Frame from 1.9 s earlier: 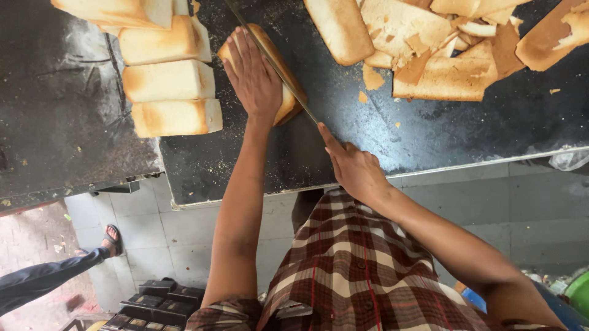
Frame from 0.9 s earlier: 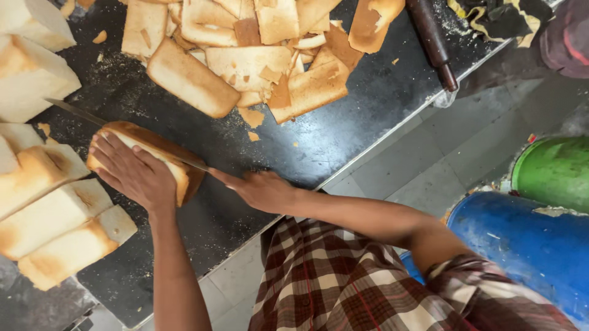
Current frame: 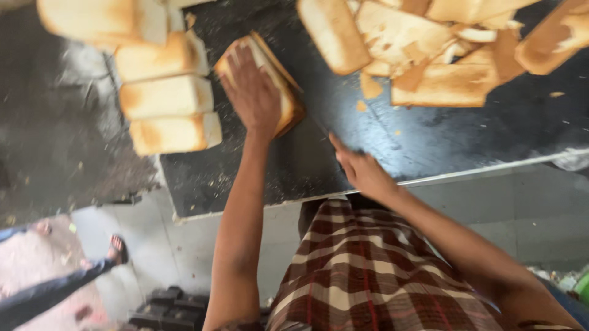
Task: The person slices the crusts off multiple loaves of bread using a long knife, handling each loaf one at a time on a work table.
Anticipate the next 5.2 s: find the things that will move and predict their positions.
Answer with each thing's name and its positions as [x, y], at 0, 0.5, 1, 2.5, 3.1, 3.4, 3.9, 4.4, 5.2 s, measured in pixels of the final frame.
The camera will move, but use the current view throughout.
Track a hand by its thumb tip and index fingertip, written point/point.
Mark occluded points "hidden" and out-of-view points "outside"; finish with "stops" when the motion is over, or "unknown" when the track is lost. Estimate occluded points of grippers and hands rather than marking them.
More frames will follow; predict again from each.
long knife with blue handle: [308, 110] [328, 128] [321, 131] [266, 88] [264, 81] [268, 89] [270, 99] [276, 109] [266, 95]
loaf of white bread: [259, 85] [263, 87] [265, 91] [242, 95] [231, 100] [237, 103] [232, 103] [232, 102] [227, 107]
left hand: [260, 70]/[243, 45] [263, 71]/[246, 46] [267, 71]/[251, 49] [260, 74]/[244, 48] [249, 72]/[231, 50] [250, 78]/[230, 57] [243, 77]/[230, 60] [243, 76]/[230, 61] [242, 79]/[231, 65]
right hand: [338, 158]/[332, 132] [355, 172]/[351, 146] [352, 179]/[349, 157] [313, 158]/[309, 130] [311, 149]/[306, 123] [315, 153]/[308, 125] [312, 160]/[304, 131] [322, 170]/[316, 141] [303, 136]/[295, 114]

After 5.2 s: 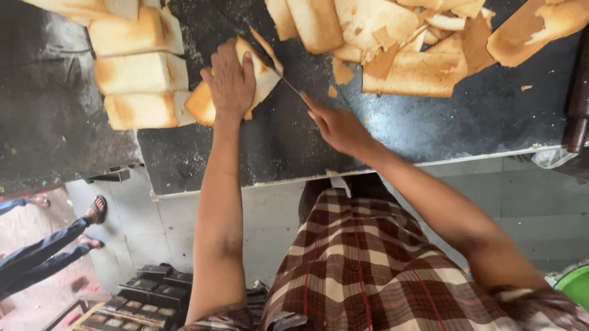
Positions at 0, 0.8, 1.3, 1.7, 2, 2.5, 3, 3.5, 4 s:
long knife with blue handle: [274, 72] [270, 64] [282, 86] [278, 81] [273, 68] [283, 83] [297, 100] [311, 126] [352, 78]
loaf of white bread: [232, 85] [237, 78] [236, 80] [236, 80] [236, 78] [237, 80] [236, 78] [239, 80] [248, 88]
left hand: [248, 53]/[236, 38] [252, 51]/[245, 40] [252, 52]/[246, 40] [254, 49]/[247, 39] [255, 48]/[248, 38] [256, 50]/[249, 39] [256, 50]/[249, 39] [257, 51]/[252, 40] [259, 48]/[251, 26]
right hand: [313, 117]/[306, 93] [305, 133]/[301, 99] [312, 152]/[309, 119] [309, 143]/[306, 108] [304, 130]/[301, 96] [313, 142]/[310, 108] [326, 157]/[322, 126] [345, 188]/[341, 163] [373, 139]/[377, 112]

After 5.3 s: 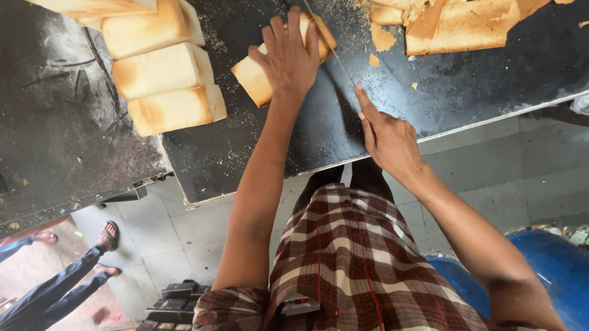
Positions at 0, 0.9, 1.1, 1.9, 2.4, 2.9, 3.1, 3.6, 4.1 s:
long knife with blue handle: [333, 51] [333, 41] [347, 54] [342, 74] [374, 76] [328, 51] [332, 63] [329, 29] [332, 30]
loaf of white bread: [283, 60] [281, 59] [270, 66] [270, 64] [260, 74] [271, 75] [277, 67] [259, 66] [279, 63]
left hand: [311, 27]/[295, 9] [304, 24]/[288, 12] [293, 32]/[274, 21] [287, 23]/[271, 15] [281, 43]/[264, 31] [280, 56]/[240, 45] [281, 57]/[243, 32] [285, 48]/[238, 31] [302, 45]/[262, 26]
right hand: [363, 117]/[361, 83] [369, 93]/[363, 62] [375, 109]/[368, 81] [378, 130]/[373, 104] [404, 126]/[398, 102] [390, 126]/[383, 97] [381, 126]/[376, 98] [373, 100]/[372, 70] [373, 102]/[372, 74]

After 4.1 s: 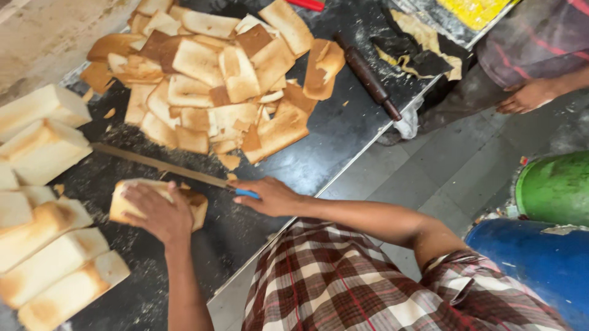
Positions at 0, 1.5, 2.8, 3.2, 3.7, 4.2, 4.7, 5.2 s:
long knife with blue handle: [177, 170] [164, 188] [197, 190] [229, 195] [181, 190] [175, 190] [206, 189] [191, 191]
left hand: [170, 185]/[133, 186] [162, 183]/[136, 173] [153, 184]/[131, 175] [153, 186]/[130, 176] [164, 190]/[138, 184] [169, 190]/[147, 192] stops
right hand: [236, 200]/[227, 181] [227, 225]/[215, 207] [233, 212]/[226, 200] [263, 222]/[254, 207] [234, 220]/[221, 203] [226, 215]/[212, 200] [241, 211]/[231, 198] [238, 214]/[226, 201]

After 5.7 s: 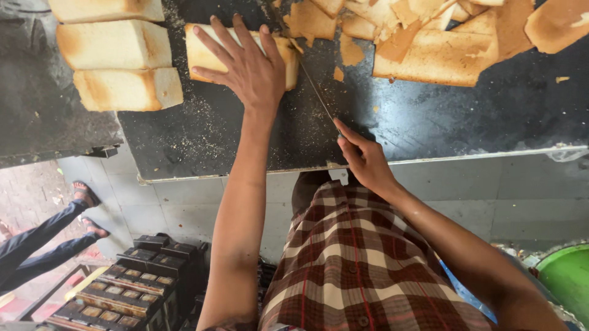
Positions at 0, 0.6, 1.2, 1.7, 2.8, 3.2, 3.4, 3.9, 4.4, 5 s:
long knife with blue handle: [311, 83] [338, 58] [336, 40] [343, 38] [319, 71] [322, 62] [313, 49] [259, 60] [268, 59] [266, 51]
loaf of white bread: [241, 57] [243, 77] [276, 95] [286, 62] [228, 39] [257, 28] [240, 21] [249, 55] [242, 49] [242, 50]
left hand: [262, 29]/[234, 15] [262, 83]/[243, 64] [275, 109]/[299, 85] [270, 75]/[270, 30] [253, 121]/[233, 59] [248, 44]/[283, 22] [258, 24]/[270, 16] [251, 40]/[225, 9] [230, 19]/outside [230, 19]/outside
right hand: [334, 133]/[330, 109] [363, 122]/[363, 98] [375, 134]/[378, 107] [366, 139]/[376, 113] [324, 141]/[338, 110] [326, 138]/[339, 104] [328, 140]/[338, 108] [312, 134]/[304, 96] [324, 126]/[310, 92] [322, 118]/[308, 85]

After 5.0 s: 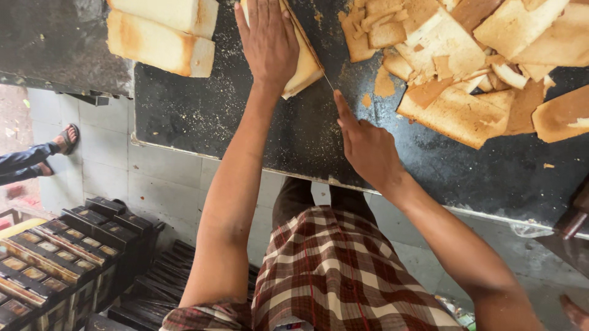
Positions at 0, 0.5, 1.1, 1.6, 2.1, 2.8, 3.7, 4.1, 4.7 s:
long knife with blue handle: [313, 53] [318, 58] [332, 94] [342, 122] [332, 77] [331, 59] [331, 69] [325, 73] [319, 72]
left hand: [284, 12]/outside [286, 15]/outside [283, 13]/outside [286, 16]/outside [271, 19]/outside [292, 13]/outside [291, 12]/outside [290, 14]/outside [290, 17]/outside
right hand: [342, 129]/[341, 96] [346, 130]/[345, 99] [352, 143]/[350, 112] [373, 187]/[370, 162] [356, 155]/[359, 127] [361, 141]/[362, 111] [360, 134]/[354, 105] [357, 127]/[349, 103] [352, 135]/[346, 114]

